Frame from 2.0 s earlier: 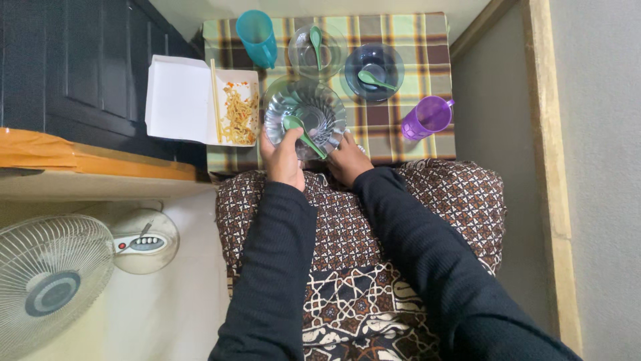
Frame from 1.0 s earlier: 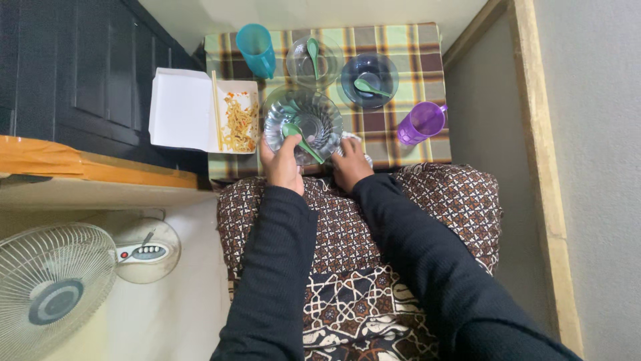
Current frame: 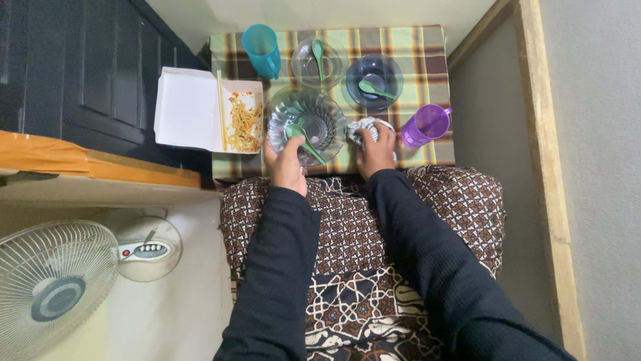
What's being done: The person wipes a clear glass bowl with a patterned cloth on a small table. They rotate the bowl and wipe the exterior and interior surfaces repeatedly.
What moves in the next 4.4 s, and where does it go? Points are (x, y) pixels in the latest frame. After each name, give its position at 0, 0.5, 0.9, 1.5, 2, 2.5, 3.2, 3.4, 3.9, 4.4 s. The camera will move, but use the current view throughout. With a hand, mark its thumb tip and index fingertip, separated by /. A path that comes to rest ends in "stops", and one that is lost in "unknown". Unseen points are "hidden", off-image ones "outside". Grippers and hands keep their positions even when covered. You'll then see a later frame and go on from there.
black and white checked cloth: (369, 131) (349, 138) (349, 145) (348, 144) (349, 147) (357, 138) (349, 155) (351, 137) (338, 154) (336, 152)
right hand: (360, 151)/(359, 132) (341, 162)/(336, 141) (338, 170)/(333, 155) (339, 168)/(338, 159) (339, 169)/(335, 157) (348, 161)/(343, 145) (338, 174)/(336, 166) (344, 165)/(337, 144) (333, 177)/(325, 161) (332, 176)/(331, 164)

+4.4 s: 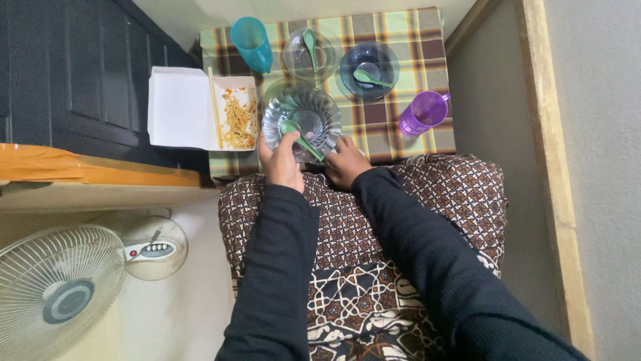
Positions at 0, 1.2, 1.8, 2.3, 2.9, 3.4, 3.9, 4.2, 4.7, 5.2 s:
black and white checked cloth: (334, 146) (348, 133) (354, 132) (363, 127) (363, 125) (360, 124) (347, 134) (353, 137) (355, 134) (360, 133)
right hand: (331, 170)/(329, 158) (338, 161)/(337, 142) (343, 159)/(340, 139) (356, 148)/(354, 124) (357, 147)/(355, 123) (351, 148)/(350, 126) (339, 159)/(332, 138) (343, 160)/(337, 142) (350, 157)/(345, 137) (356, 153)/(348, 135)

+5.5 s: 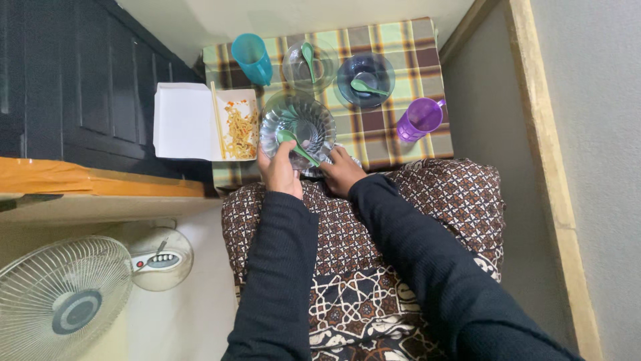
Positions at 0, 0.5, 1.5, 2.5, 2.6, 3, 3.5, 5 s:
black and white checked cloth: (333, 159) (339, 153) (360, 131) (336, 142) (350, 132) (338, 154) (354, 142) (340, 141)
right hand: (330, 177)/(324, 167) (334, 175)/(326, 161) (357, 151)/(352, 131) (333, 164)/(331, 150) (347, 154)/(340, 128) (331, 174)/(323, 165) (338, 165)/(335, 150) (336, 166)/(328, 150)

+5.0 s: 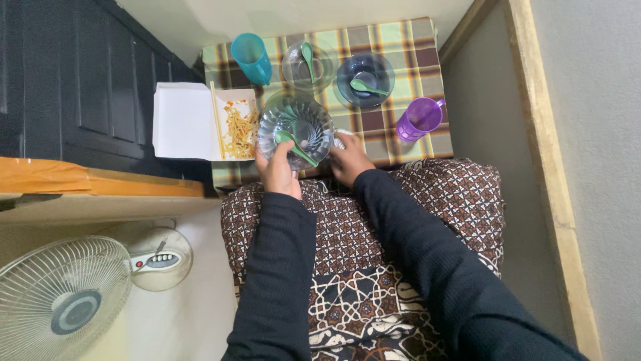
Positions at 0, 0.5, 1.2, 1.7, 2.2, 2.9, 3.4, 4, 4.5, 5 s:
clear fluted glass bowl: (295, 133) (295, 135) (296, 133) (295, 132) (296, 133) (303, 131) (343, 132) (346, 137) (342, 148) (340, 148)
black and white checked cloth: (340, 140) (327, 155) (341, 140) (331, 150) (344, 143) (345, 147) (387, 133) (388, 129) (360, 129) (341, 134)
green plastic soup spoon: (294, 147) (295, 149) (295, 147) (295, 147) (296, 147) (300, 149) (323, 144) (295, 140) hidden hidden
left hand: (291, 144)/(273, 130) (292, 146)/(276, 130) (291, 143)/(274, 129) (290, 143)/(273, 129) (291, 143)/(274, 128) (296, 143)/(287, 131) (317, 138)/(323, 125) (298, 129)/(307, 134) (307, 134)/(318, 119) (302, 135)/(320, 121)
right hand: (335, 166)/(327, 150) (328, 175)/(320, 163) (338, 166)/(330, 153) (334, 172)/(323, 159) (340, 164)/(328, 152) (344, 153)/(342, 138) (372, 142)/(384, 116) (381, 139)/(388, 111) (364, 149)/(362, 123) (341, 163)/(336, 135)

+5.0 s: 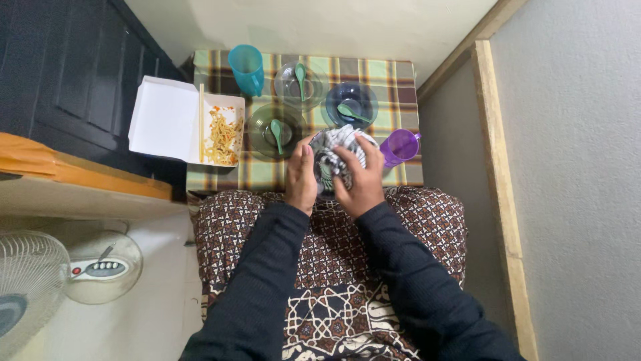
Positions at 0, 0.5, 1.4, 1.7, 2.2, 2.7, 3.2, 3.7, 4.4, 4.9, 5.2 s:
black and white checked cloth: (340, 150) (337, 153) (329, 173) (347, 158) (336, 165) (333, 175) (334, 172) (358, 161) (336, 171) (345, 167) (333, 171)
right hand: (336, 178)/(337, 151) (328, 176)/(331, 160) (329, 195)/(328, 179) (340, 181)/(339, 161) (334, 187)/(334, 169) (334, 198)/(330, 181) (336, 194)/(331, 176) (345, 181)/(344, 161) (336, 190)/(333, 170) (342, 186)/(339, 164) (332, 192)/(328, 170)

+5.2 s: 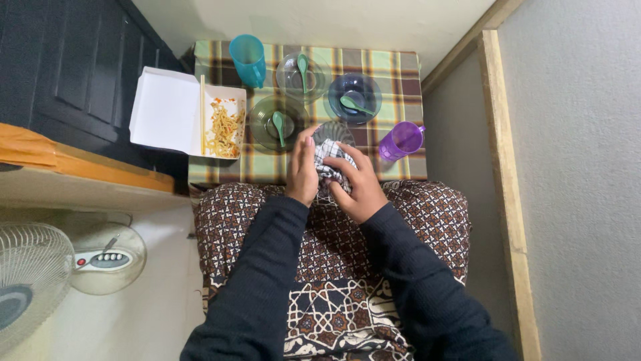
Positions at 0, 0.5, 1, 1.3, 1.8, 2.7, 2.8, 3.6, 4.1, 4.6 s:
clear fluted glass bowl: (334, 159) (336, 159) (346, 164) (333, 158) (329, 149) (331, 148) (339, 152) (338, 152) (346, 161) (342, 158)
black and white checked cloth: (334, 161) (339, 160) (352, 150) (335, 162) (344, 159) (352, 154) (346, 151) (354, 151) (349, 148) (341, 157)
left hand: (304, 137)/(322, 127) (307, 140)/(322, 128) (318, 143)/(333, 134) (304, 138)/(320, 127) (299, 134)/(313, 120) (302, 132)/(316, 118) (310, 134)/(324, 122) (307, 133)/(324, 123) (323, 140)/(336, 131) (316, 138)/(331, 130)
right hand: (333, 183)/(329, 160) (340, 181)/(337, 158) (348, 173)/(346, 148) (340, 183)/(333, 161) (344, 179)/(338, 156) (349, 175)/(347, 152) (345, 175)/(343, 150) (349, 173)/(347, 150) (347, 173)/(347, 146) (340, 179)/(338, 153)

